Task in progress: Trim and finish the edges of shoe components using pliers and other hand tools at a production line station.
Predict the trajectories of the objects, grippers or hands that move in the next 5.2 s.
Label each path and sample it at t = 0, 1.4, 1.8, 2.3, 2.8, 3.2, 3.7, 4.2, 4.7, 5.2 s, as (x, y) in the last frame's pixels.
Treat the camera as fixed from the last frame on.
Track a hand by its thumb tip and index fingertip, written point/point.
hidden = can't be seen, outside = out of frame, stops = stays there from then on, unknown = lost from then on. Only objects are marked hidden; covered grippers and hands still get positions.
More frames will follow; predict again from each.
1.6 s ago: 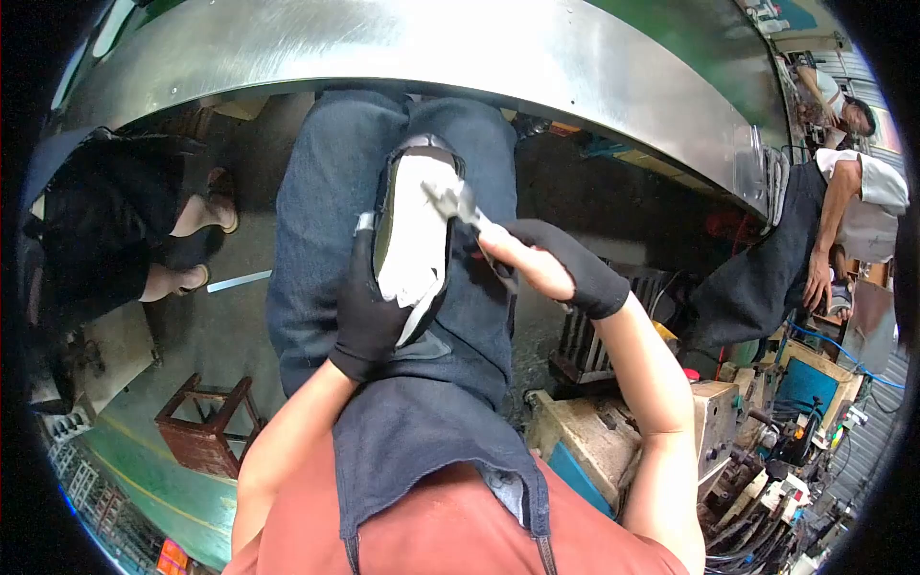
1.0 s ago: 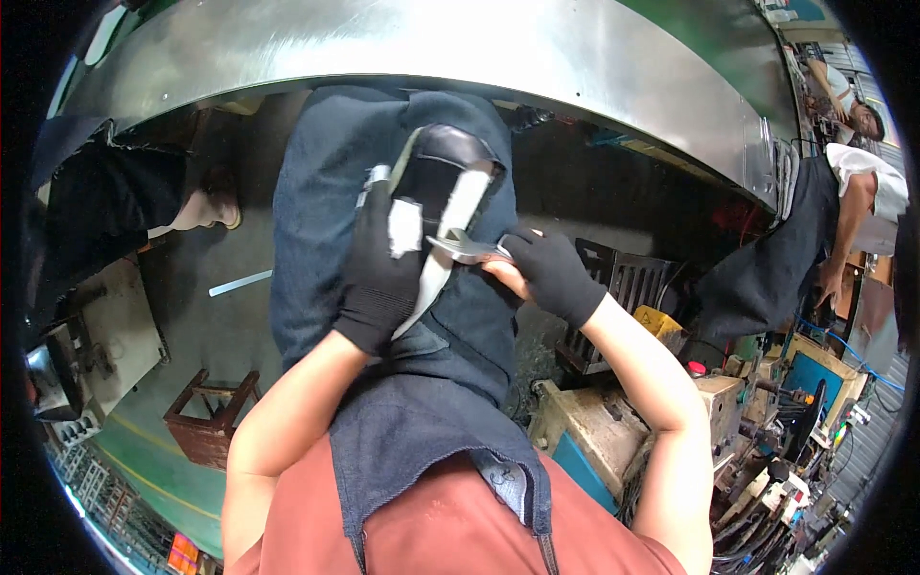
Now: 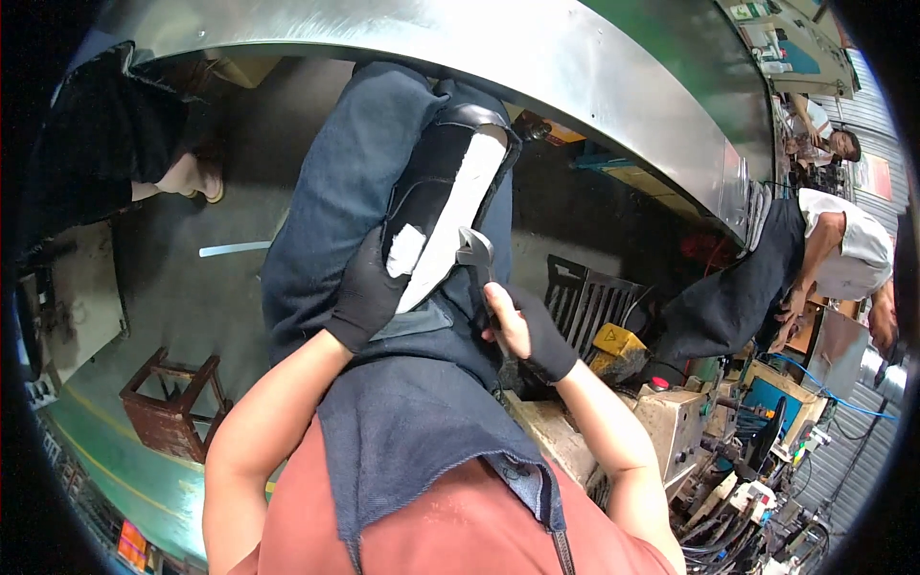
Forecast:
metal lasting pliers: (480, 276) (390, 373) (491, 311) (504, 275) (475, 259) (394, 347) (468, 225) (429, 336) (499, 252) (493, 295)
black shoe with white insole: (446, 208) (434, 213) (401, 236) (443, 196) (441, 185) (423, 174) (435, 191) (450, 194) (429, 199) (411, 205)
left hand: (413, 253)/(396, 227) (428, 301)/(379, 227) (353, 322)/(327, 225) (419, 245)/(390, 188) (418, 208)/(423, 195) (418, 182)/(408, 164) (414, 149)/(456, 179) (451, 263)/(435, 161) (427, 200)/(414, 162) (428, 235)/(410, 182)
right hand: (488, 287)/(484, 311) (418, 383)/(440, 348) (507, 330)/(519, 330) (518, 295)/(525, 309) (495, 273)/(514, 267) (431, 348)/(445, 314) (483, 244)/(470, 278) (472, 328)/(484, 289) (530, 295)/(527, 296) (494, 308)/(468, 321)

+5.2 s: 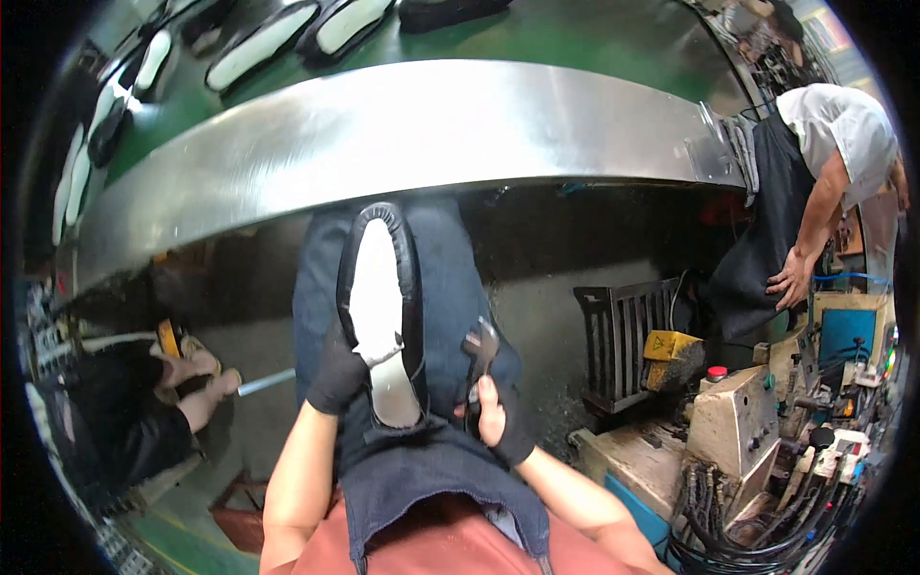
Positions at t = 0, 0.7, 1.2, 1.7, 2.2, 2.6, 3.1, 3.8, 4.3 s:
metal lasting pliers: (479, 367) (455, 272) (462, 273) (477, 266) (461, 324) (398, 338) (441, 462) (424, 396) (411, 335)
black shoe with white insole: (382, 313) (568, 18) stops
black shoe with white insole: (453, 11) (464, 0) (480, 25) (466, 47) (357, 347) (370, 326) (384, 411) (403, 432) (377, 314)
left hand: (392, 339)/(368, 298) (444, 16)/outside (458, 19)/(435, 27) (408, 89)/(407, 77) (344, 308)/(344, 267) (308, 232)/(379, 243) (331, 369)/(371, 336) (349, 371)/(390, 358) (349, 319)/(349, 289)
right hand: (480, 379)/(467, 395) (466, 263)/(448, 282) (471, 275)/(451, 295) (479, 266)/(457, 308) (472, 341)/(441, 374) (404, 329)/(390, 363) (424, 453)/(420, 443) (453, 465)/(456, 436) (405, 370)/(421, 377)

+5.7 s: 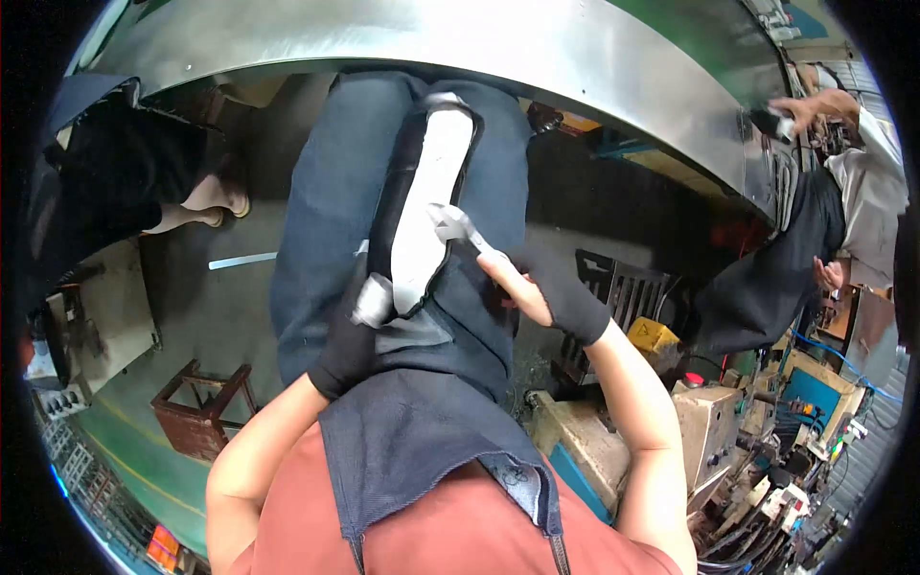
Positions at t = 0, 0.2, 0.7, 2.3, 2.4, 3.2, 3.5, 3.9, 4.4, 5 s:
metal lasting pliers: (474, 240) (475, 249) (471, 241) (472, 241) (476, 244) (461, 267) (474, 279) (506, 266) (505, 217) (495, 177)
black shoe with white insole: (427, 204) (433, 193) (408, 210) (426, 190) (431, 194) (428, 196) (442, 204) (402, 211) outside outside
left hand: (392, 271)/(384, 240) (409, 244)/(398, 231) (367, 296)/(344, 207) (392, 151)/(442, 162) (398, 147)/(442, 164) (407, 148)/(437, 163) (456, 185)/(433, 159) (418, 242)/(380, 152) outside outside
right hand: (481, 263)/(489, 276) (484, 275)/(493, 295) (483, 268)/(494, 280) (478, 268)/(492, 271) (499, 266)/(508, 282) (480, 295)/(501, 296) (503, 321)/(514, 332) (502, 290)/(486, 321) (506, 228)/(492, 252) (497, 181)/(491, 194)

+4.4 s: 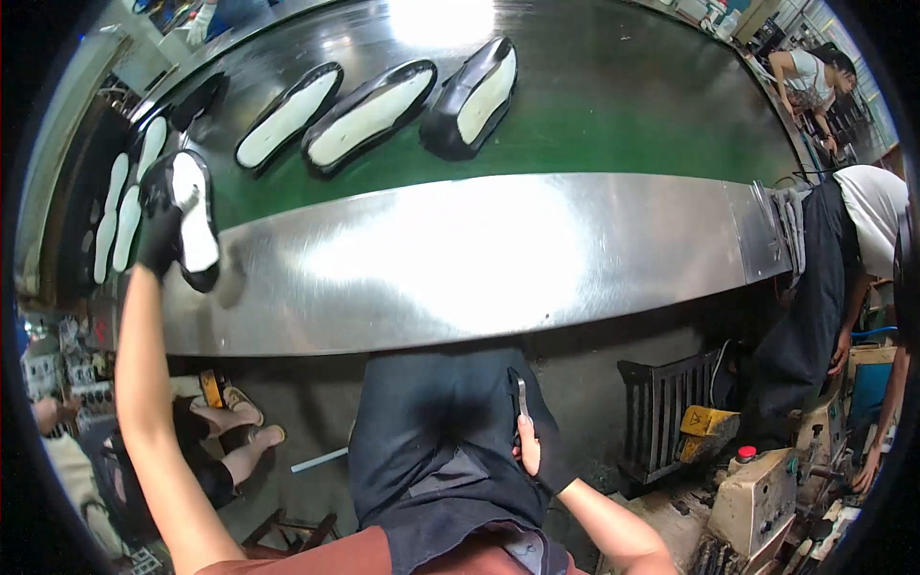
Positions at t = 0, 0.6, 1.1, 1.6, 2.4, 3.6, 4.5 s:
metal lasting pliers: (522, 405) (501, 385) (521, 436) (450, 440) hidden (441, 451) (477, 475)
black shoe with white insole: (191, 216) (197, 160) (197, 160) (197, 160) hidden hidden hidden
black shoe with white insole: (471, 98) (498, 96) (380, 426) (433, 383) (459, 514) (447, 400) (454, 398)
left hand: (202, 190)/(199, 179) (484, 130)/(448, 106) (324, 460)/(303, 417) (386, 363)/(435, 365) (368, 544)/(412, 477) (444, 464)/(393, 428) (410, 488)/(409, 458)
right hand: (523, 417)/(517, 435) (501, 394)/(503, 397) (526, 454)/(512, 471) (462, 454)/(438, 456) (479, 567)/(462, 542) (457, 467)/(489, 458) (486, 491)/(504, 497)

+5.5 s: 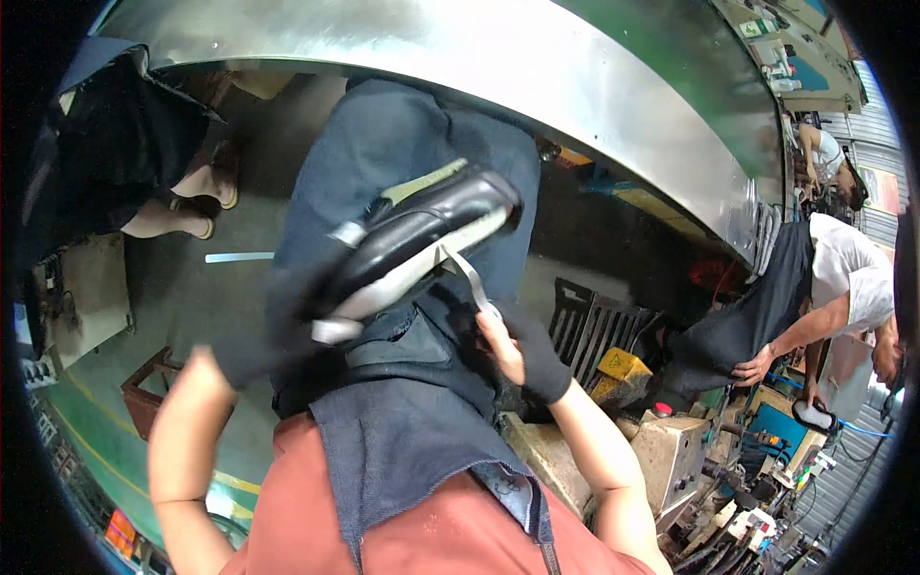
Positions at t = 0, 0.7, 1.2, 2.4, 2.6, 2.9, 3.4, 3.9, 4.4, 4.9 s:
metal lasting pliers: (474, 285) (457, 291) (484, 262) (483, 294) (461, 274) (506, 295) (505, 294) (502, 228) (511, 207) (513, 259)
black shoe with white insole: (417, 241) (468, 223) (460, 198) (458, 212) (454, 217) (460, 225) (446, 227) (641, 18) (676, 22) (676, 22)
black shoe with white insole: hidden hidden hidden hidden hidden hidden outside outside outside (332, 169)
left hand: (352, 329)/(339, 224) (428, 296)/(403, 224) (428, 227)/(398, 175) (464, 227)/(442, 160) (427, 179)/(458, 179) (464, 197)/(447, 165) (452, 277)/(420, 160) (631, 12)/(633, 2) outside (281, 106)/(287, 59)
right hand: (477, 319)/(479, 332) (472, 308)/(500, 308) (503, 286)/(537, 291) (511, 330)/(539, 318) (482, 321)/(501, 302) (517, 329)/(515, 340) (503, 317)/(482, 339) (500, 238)/(483, 259) (515, 213)/(495, 236) (516, 272)/(486, 292)

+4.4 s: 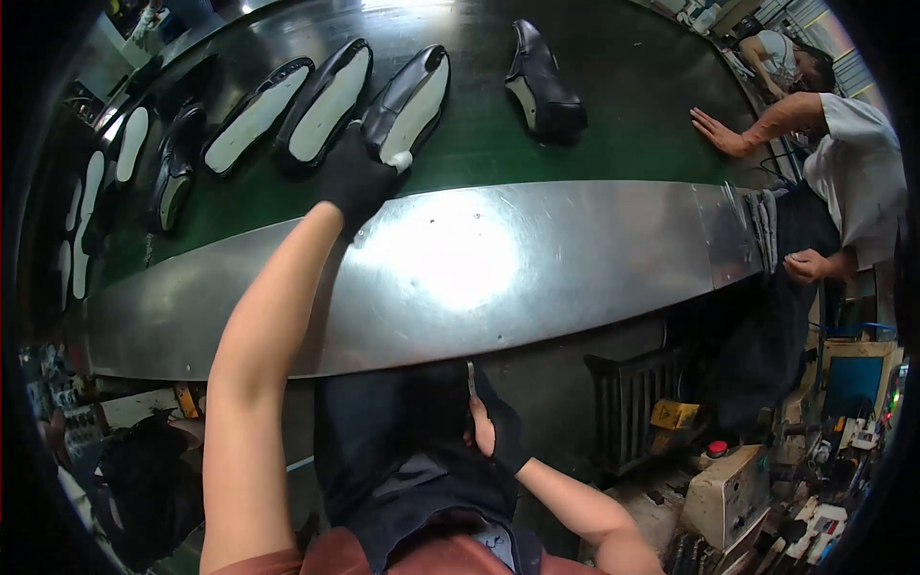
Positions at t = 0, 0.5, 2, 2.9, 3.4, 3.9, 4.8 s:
metal lasting pliers: (471, 388) (478, 448) hidden (419, 446) (401, 484) (452, 474) (477, 515)
black shoe with white insole: (407, 108) (312, 447) (424, 531) (404, 427) (397, 432) (418, 411) (349, 488)
left hand: (393, 151)/(355, 121) (254, 454)/(234, 411) (375, 535)/(401, 492) (407, 464)/(366, 431) (395, 443)/(358, 405) (410, 467)/(397, 452) (344, 510)/(289, 446)
right hand: (473, 396)/(468, 416) (482, 460)/(469, 474) (453, 562)/(456, 539) (433, 464)/(461, 450) (428, 514)/(450, 486) (464, 495)/(473, 492) (494, 530)/(503, 521)

